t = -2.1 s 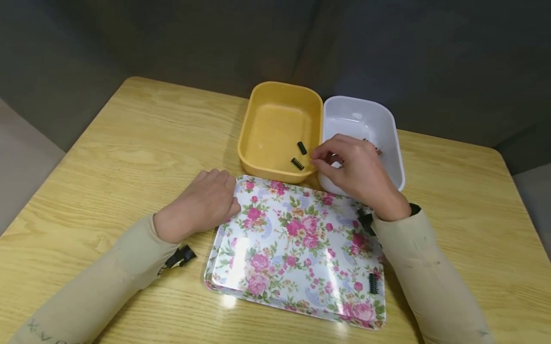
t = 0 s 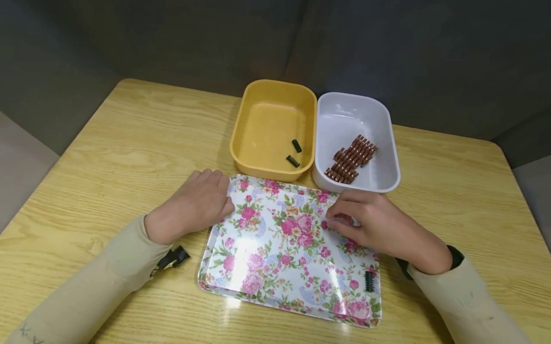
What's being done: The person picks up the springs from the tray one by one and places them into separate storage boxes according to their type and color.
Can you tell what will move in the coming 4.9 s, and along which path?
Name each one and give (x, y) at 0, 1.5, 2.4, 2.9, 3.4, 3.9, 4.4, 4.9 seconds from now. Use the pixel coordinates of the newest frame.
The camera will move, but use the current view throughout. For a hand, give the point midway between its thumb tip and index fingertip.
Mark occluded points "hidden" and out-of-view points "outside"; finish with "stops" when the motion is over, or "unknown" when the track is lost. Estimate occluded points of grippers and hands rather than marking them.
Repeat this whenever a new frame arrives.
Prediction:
dark green coil spring: (369, 281) (369, 281) hidden hidden (352, 266) (343, 255) (341, 251) (338, 249)
right hand: (334, 224) (353, 272) (365, 279) (369, 277) (351, 271) (340, 258) (342, 253) (337, 253)

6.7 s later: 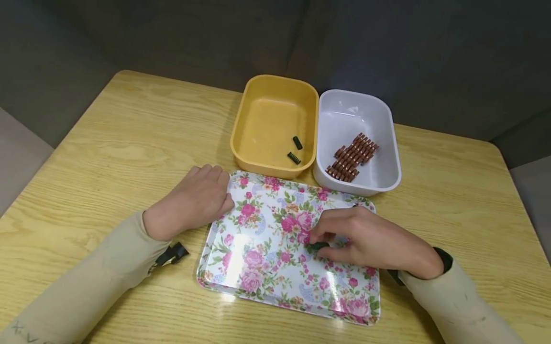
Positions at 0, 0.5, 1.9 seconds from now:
dark green coil spring: (318, 246) (315, 239) (296, 185)
right hand: (323, 248) (320, 240) (304, 191)

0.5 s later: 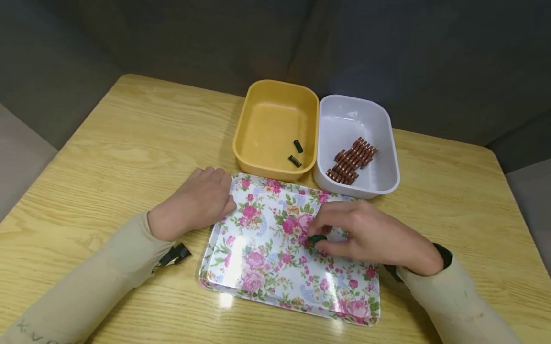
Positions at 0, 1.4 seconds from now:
dark green coil spring: (316, 240) (297, 186)
right hand: (321, 240) (305, 192)

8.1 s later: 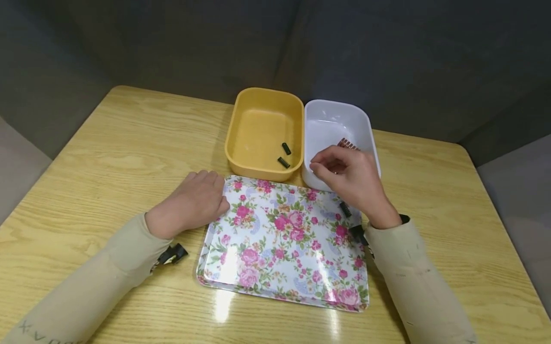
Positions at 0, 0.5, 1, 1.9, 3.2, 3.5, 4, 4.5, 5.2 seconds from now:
right hand: (322, 166) (325, 170) (330, 168) (336, 176) (325, 198) (334, 202) (347, 206) (346, 208) (339, 209)

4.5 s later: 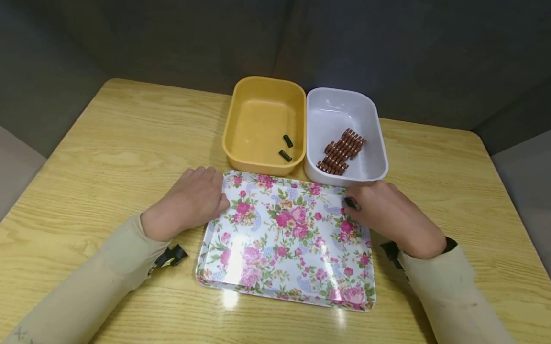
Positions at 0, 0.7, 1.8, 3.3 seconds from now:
dark green coil spring: (351, 203) (341, 203) (335, 205) (309, 182)
right hand: (352, 204) (344, 204) (339, 208) (317, 184)

